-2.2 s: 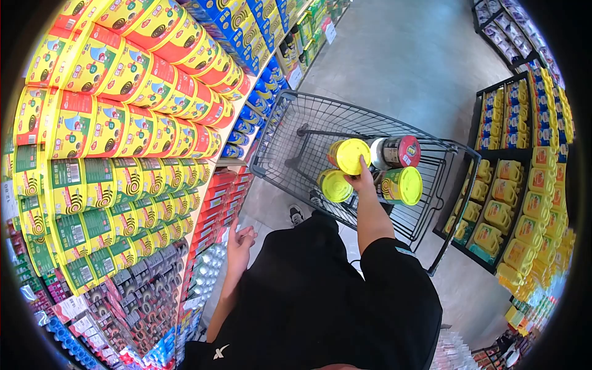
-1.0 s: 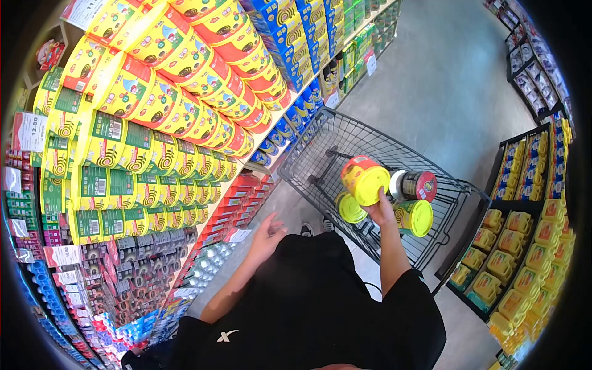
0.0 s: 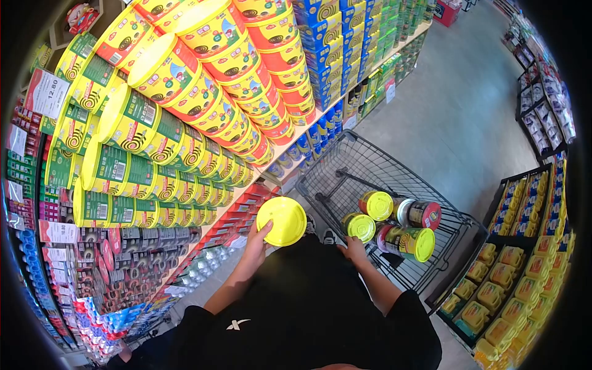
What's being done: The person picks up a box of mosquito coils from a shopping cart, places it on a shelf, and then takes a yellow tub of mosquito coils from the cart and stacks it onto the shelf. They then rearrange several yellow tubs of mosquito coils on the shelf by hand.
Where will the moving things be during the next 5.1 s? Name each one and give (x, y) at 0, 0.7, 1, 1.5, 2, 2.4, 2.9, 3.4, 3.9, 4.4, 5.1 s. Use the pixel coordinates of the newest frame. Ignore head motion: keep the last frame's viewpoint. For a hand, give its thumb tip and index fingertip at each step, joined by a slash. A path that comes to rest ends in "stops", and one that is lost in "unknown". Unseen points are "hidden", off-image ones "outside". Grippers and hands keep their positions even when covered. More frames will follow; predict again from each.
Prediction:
yellow and red mosquito coil tub: (281, 221) (275, 204) (269, 193) (270, 178) (279, 170) (286, 157) (287, 150) (282, 150) (292, 139) (299, 136) (328, 136)
black wire shopping cart: (388, 208) (393, 197) (394, 192) (396, 190) (398, 184) (382, 153) stops
left hand: (270, 223)/(268, 215) (264, 204)/(264, 197) (256, 192)/(260, 184) (257, 176)/(262, 167) (263, 167)/(270, 162) (269, 157)/(268, 147) (263, 154)/(262, 142) (259, 156)/(258, 150) (262, 145)/(268, 146) (266, 127)/(276, 114) (286, 123)/(299, 123)
right hand: (338, 245)/(345, 237) (349, 224)/(355, 222) (355, 217)/(363, 218) (356, 212)/(362, 214) (351, 195)/(361, 190) (306, 150)/(305, 138) (308, 135)/(303, 131) (304, 144)/(299, 145) (315, 120)/(306, 140) (317, 107)/(304, 124) (338, 107)/(325, 114)

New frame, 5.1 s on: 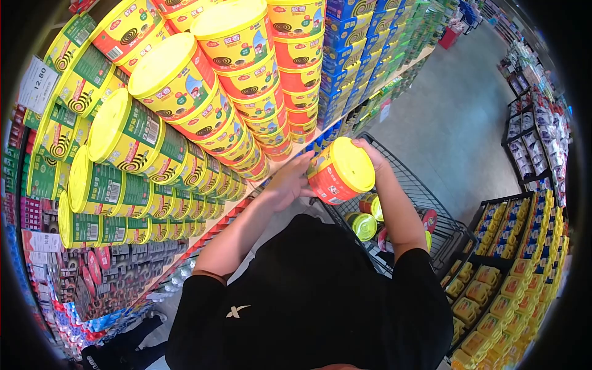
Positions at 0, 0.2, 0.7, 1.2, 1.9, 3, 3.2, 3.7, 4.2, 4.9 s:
yellow and red mosquito coil tub: (340, 171) (337, 172) (313, 158) (338, 128) outside outside stops
left hand: (306, 158)/(313, 154) (306, 157)/(314, 158) (293, 147)/(301, 146) (296, 110)/(314, 108) (268, 155)/(271, 139) (271, 175)/(277, 162) (272, 176)/(277, 163) (275, 177)/(279, 165) (274, 175)/(279, 166) (266, 178)/(271, 169)
right hand: (351, 140)/(336, 145) (342, 138)/(330, 146) (342, 150)/(335, 132) (362, 155)/(367, 112) outside outside outside outside outside outside

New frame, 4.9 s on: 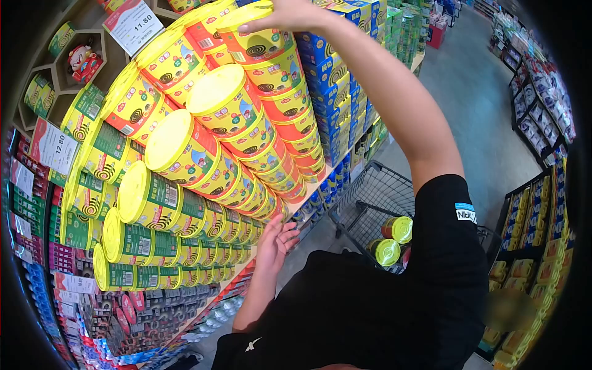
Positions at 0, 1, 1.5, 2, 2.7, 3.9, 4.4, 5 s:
yellow and red mosquito coil tub: (254, 33) (251, 33) (241, 20) stops
yellow and red mosquito coil tub: (398, 229) (398, 229) (398, 229) (398, 229) (401, 221) (382, 192) (291, 198) (200, 103)
left hand: (277, 225)/(282, 215) (277, 227)/(282, 219) (279, 235)/(287, 230) (307, 237)/(313, 236) (289, 242)/(293, 243) (338, 209)/(336, 205) (257, 207)/(287, 190) (153, 126)/(133, 89)
right hand: (245, 30)/(246, 1) (251, 6)/outside (329, 162)/(331, 146) (367, 268)/(381, 260) (396, 216)/(416, 234) (384, 205)/(396, 186) (326, 234)/(316, 170) (206, 103)/(197, 49)

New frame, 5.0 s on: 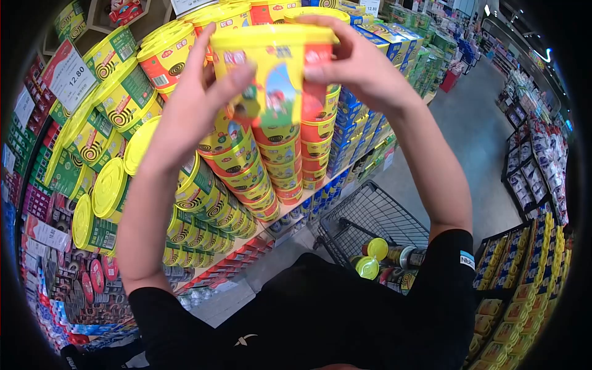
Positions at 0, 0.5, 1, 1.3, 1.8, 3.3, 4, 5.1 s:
yellow and red mosquito coil tub: (319, 18) (319, 18) (319, 18) (319, 18) (319, 18) (324, 33) (322, 33) (319, 32)
yellow and red mosquito coil tub: (273, 74) (250, 35) (258, 50) stops
left hand: (254, 69)/(212, 34) (254, 25)/(215, 14) (281, 43)/(217, 27) (255, 29)/(227, 29) (248, 42)/(228, 30) (259, 45)/(233, 31) stops
right hand: (305, 73)/(297, 26) (269, 33)/outside (284, 42)/(277, 18) (288, 44)/(282, 21) (293, 52)/(288, 25) (322, 35)/(331, 14) (329, 31)/(331, 11) (332, 30)/(333, 14)

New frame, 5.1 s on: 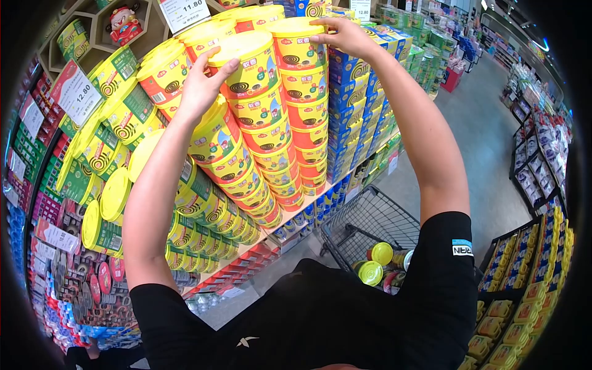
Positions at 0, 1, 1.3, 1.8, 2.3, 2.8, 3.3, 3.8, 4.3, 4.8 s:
left hand: (238, 62)/(218, 51) (233, 61)/(218, 50) (230, 61)/(217, 51) (218, 53)/(214, 46) (224, 51)/(207, 49) (196, 44)/(209, 47) (183, 47)/(196, 48) (177, 52)/(194, 45) (186, 42)/(204, 47) (174, 45)/(198, 47)
right hand: (311, 38)/(312, 23) (310, 43)/(319, 19) (320, 55)/(335, 28) (308, 54)/(320, 24) (243, 62)/(262, 29) (254, 59)/(257, 41) (243, 61)/(258, 37) (239, 62)/(261, 38) (228, 72)/(269, 32) (220, 62)/(262, 21)

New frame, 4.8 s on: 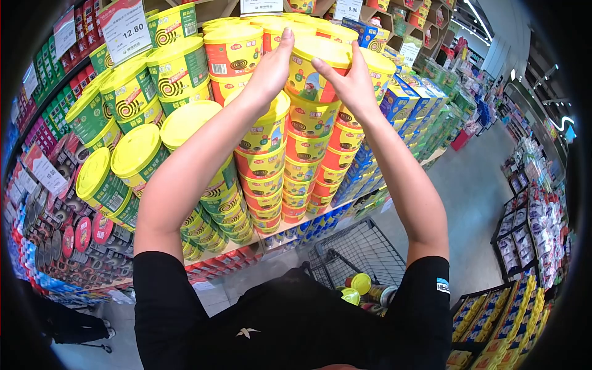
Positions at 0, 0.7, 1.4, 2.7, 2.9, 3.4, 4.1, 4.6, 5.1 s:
yellow and red mosquito coil tub: (318, 69) (312, 74) (316, 74) (320, 81) (320, 81) (326, 77) stops
left hand: (290, 28)/(291, 40) (289, 36)/(288, 53) (289, 37)/(290, 52) (284, 119)/(272, 78) (269, 125)/(254, 86) (341, 83)/(320, 40) (337, 77)/(316, 47) (337, 77)/(316, 48) (339, 72)/(315, 47)
right hand: (313, 64)/(352, 44) (316, 76)/(328, 56) (334, 76)/(330, 55) (336, 155)/(344, 134) (328, 199)/(331, 183) (330, 231)/(334, 218) (343, 249)/(346, 241) (340, 251)/(343, 244) (338, 252)/(342, 245)

